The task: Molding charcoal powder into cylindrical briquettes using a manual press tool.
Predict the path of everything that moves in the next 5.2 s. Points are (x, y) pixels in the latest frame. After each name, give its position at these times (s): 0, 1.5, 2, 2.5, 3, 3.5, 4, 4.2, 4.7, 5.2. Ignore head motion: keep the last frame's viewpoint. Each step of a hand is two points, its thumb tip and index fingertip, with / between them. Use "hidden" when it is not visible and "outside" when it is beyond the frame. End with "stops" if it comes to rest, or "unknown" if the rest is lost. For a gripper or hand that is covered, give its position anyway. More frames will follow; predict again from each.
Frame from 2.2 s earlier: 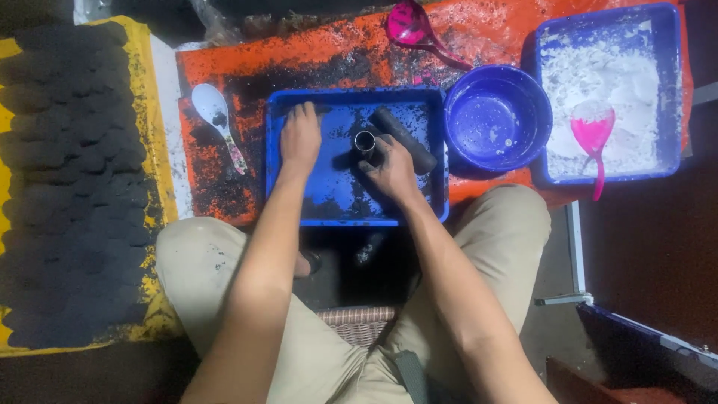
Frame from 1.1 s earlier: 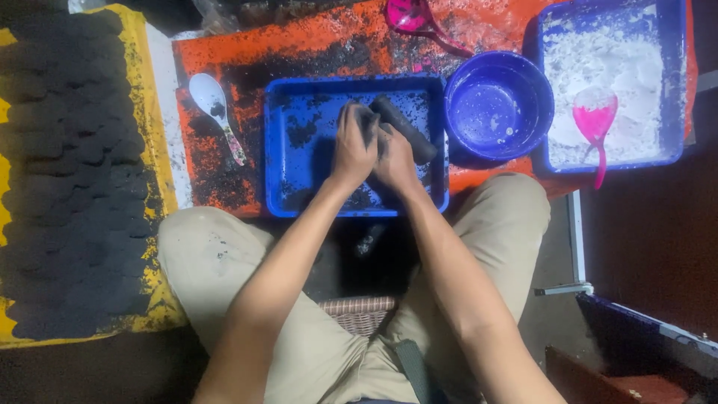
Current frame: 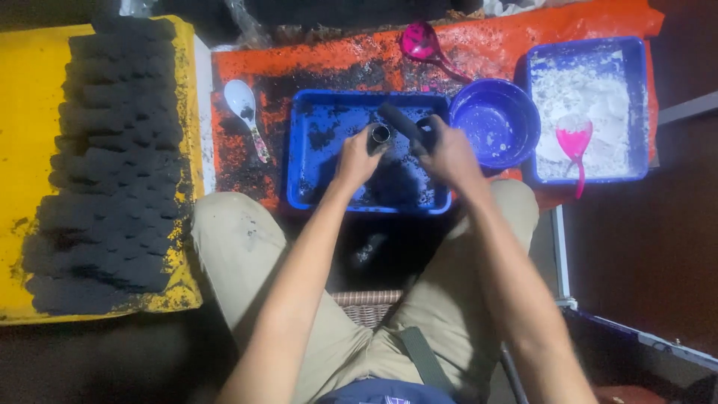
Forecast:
metal tube mold: (379, 136) (380, 141) (385, 139) (368, 147) (371, 140) (370, 148) (374, 145) (375, 144) hidden hidden
black press plunger: (408, 127) (417, 180) (420, 141) (401, 135) (395, 115) (383, 132) (380, 133) (379, 134) hidden hidden
left hand: (386, 149)/(381, 132) (409, 181)/(402, 176) (384, 156)/(376, 152) (364, 158)/(371, 156) (375, 168)/(361, 117) (381, 147)/(378, 141) (383, 149)/(383, 138) (379, 144)/(381, 137) (391, 142)/(384, 145) (392, 143)/(385, 147)
right hand: (418, 148)/(430, 125) (432, 195)/(424, 174) (403, 157)/(415, 143) (410, 146)/(409, 129) (408, 119)/(417, 108) (409, 124)/(401, 115) (392, 124)/(389, 117) (389, 128)/(391, 119) (380, 123)/(377, 116) (376, 121)/(377, 117)

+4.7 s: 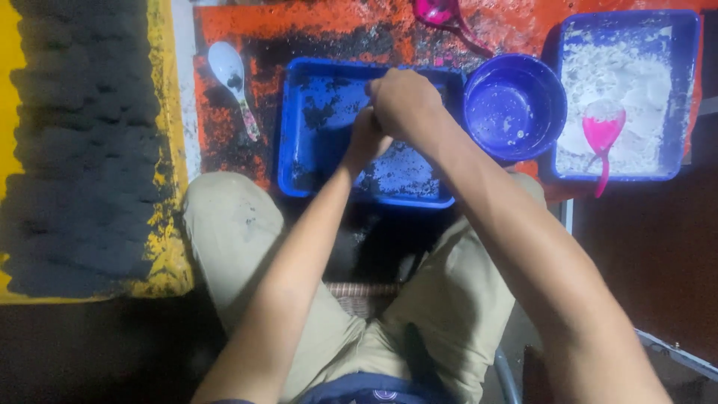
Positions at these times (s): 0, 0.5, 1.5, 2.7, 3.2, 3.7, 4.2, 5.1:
right hand: (388, 109)/(384, 100) (383, 107)/(384, 101) (378, 112)/(382, 122) (375, 116)/(377, 118) (378, 117)/(385, 114) (380, 120)/(387, 116) (382, 116)/(386, 121) (387, 115)/(391, 111)

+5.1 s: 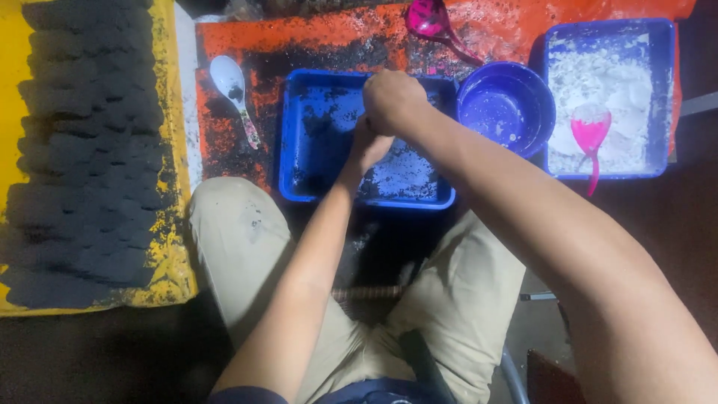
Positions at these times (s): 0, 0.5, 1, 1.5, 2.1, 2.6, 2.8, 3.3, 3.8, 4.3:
metal tube mold: hidden (375, 127) (382, 144) (389, 157) (389, 154) (387, 154) (388, 154) (390, 160) (390, 158) hidden
black press plunger: hidden (376, 123) (383, 140) (389, 156) (388, 153) (387, 153) (389, 153) (393, 162) (392, 159) hidden
left hand: (391, 120)/(393, 122) (395, 127)/(396, 125) (400, 146)/(404, 146) (405, 161)/(406, 158) (408, 156)/(408, 155) (408, 156)/(411, 156) (410, 160)/(413, 156) (407, 164)/(408, 162) stops
right hand: (382, 113)/(385, 109) (387, 122)/(380, 110) (397, 138)/(395, 133) (406, 151)/(397, 143) (398, 148)/(391, 136) (403, 151)/(385, 138) (399, 154)/(409, 143) (403, 158)/(401, 147) (401, 153)/(404, 156) (399, 156)/(403, 161)

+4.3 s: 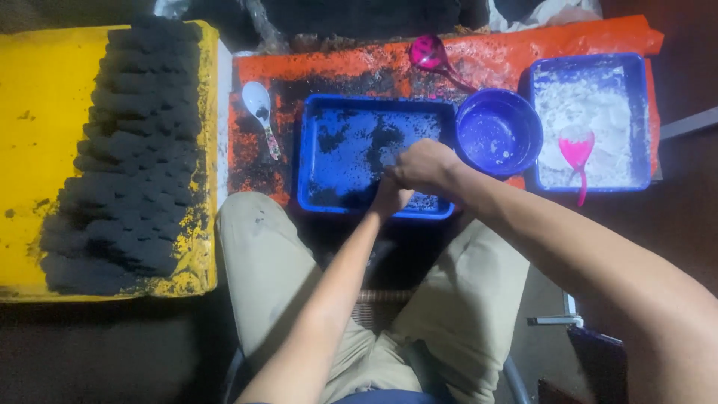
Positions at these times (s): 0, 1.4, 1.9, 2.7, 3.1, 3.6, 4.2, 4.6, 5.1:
left hand: (413, 191)/(414, 187) (415, 181)/(413, 180) (411, 181)/(412, 177) (412, 185)/(412, 186) (416, 188)/(413, 192) (414, 187)/(413, 188) (415, 190)/(415, 191) (412, 175)/(405, 180) (418, 190)/(407, 190)

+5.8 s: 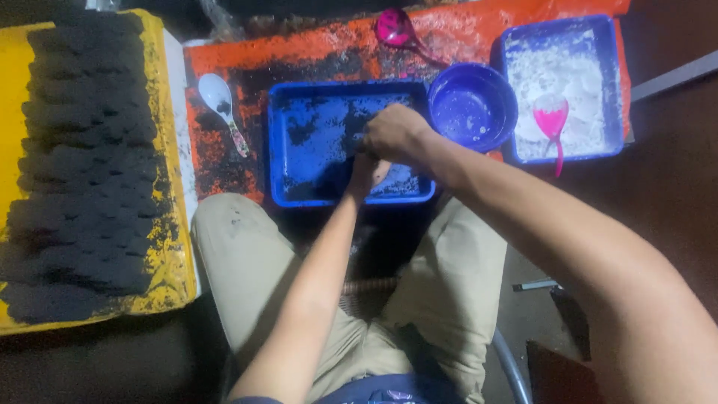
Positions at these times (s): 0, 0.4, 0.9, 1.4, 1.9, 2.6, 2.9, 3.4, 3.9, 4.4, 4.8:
left hand: (387, 161)/(385, 167) (390, 157)/(388, 155) (391, 162)/(390, 165) (389, 161)/(389, 166) (388, 163)/(389, 164) (382, 161)/(382, 166) (386, 160)/(384, 167) (389, 159)/(384, 165) (385, 173)/(380, 167) (371, 181)/(367, 176) (346, 212)/(345, 208)

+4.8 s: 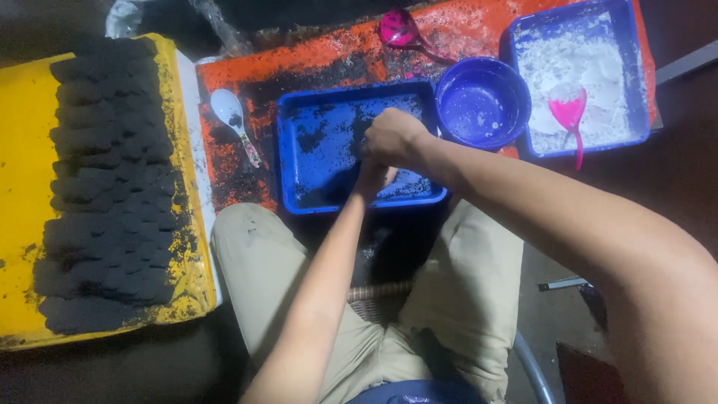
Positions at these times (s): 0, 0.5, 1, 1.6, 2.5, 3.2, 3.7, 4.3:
left hand: (359, 211)/(357, 207) (357, 216)/(357, 212) (370, 205)/(372, 201) (397, 155)/(400, 152) (348, 148)/(354, 150) stops
right hand: (386, 143)/(390, 150) (376, 156)/(378, 150) (382, 142)/(383, 144) (379, 135)/(379, 139) (384, 171)/(383, 148) (381, 162)/(382, 150) stops

